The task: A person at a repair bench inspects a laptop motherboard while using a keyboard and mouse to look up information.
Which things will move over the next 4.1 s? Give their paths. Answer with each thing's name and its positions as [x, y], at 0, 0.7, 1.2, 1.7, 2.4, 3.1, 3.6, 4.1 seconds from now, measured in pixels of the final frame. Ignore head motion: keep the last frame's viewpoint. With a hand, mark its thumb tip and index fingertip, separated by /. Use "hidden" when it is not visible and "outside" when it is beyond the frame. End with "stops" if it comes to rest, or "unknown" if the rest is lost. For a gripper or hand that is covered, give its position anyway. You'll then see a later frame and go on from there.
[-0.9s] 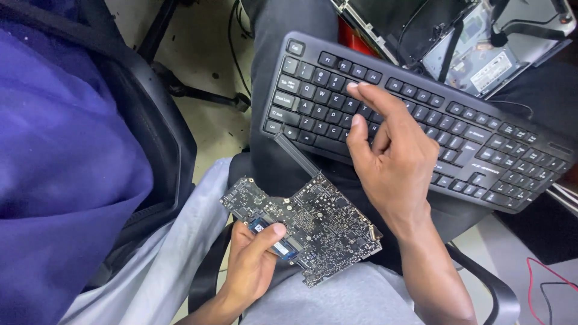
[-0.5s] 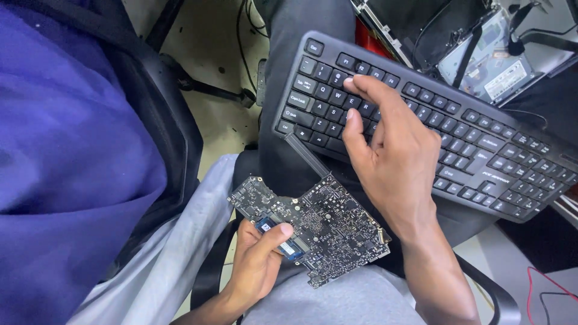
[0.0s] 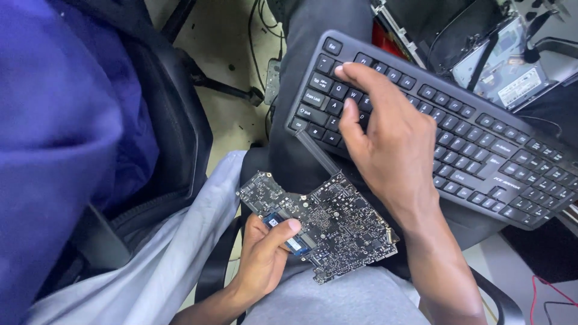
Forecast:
black laptop motherboard: [325, 221] [325, 224] [328, 223] [331, 223] [333, 230] [322, 225] stops
left hand: [300, 222]/[303, 211] [299, 224]/[302, 214] [302, 223]/[303, 215] [307, 225]/[305, 220] [310, 228]/[317, 215] [298, 227]/[303, 206] [302, 229]/[307, 206] [299, 229]/[303, 208]
right hand: [355, 99]/[347, 68] [428, 119]/[422, 107] [419, 133]/[409, 122] [404, 172]/[397, 168] [394, 196]/[387, 190] [508, 159]/[509, 153] [464, 147]/[456, 138] [408, 159]/[400, 156]

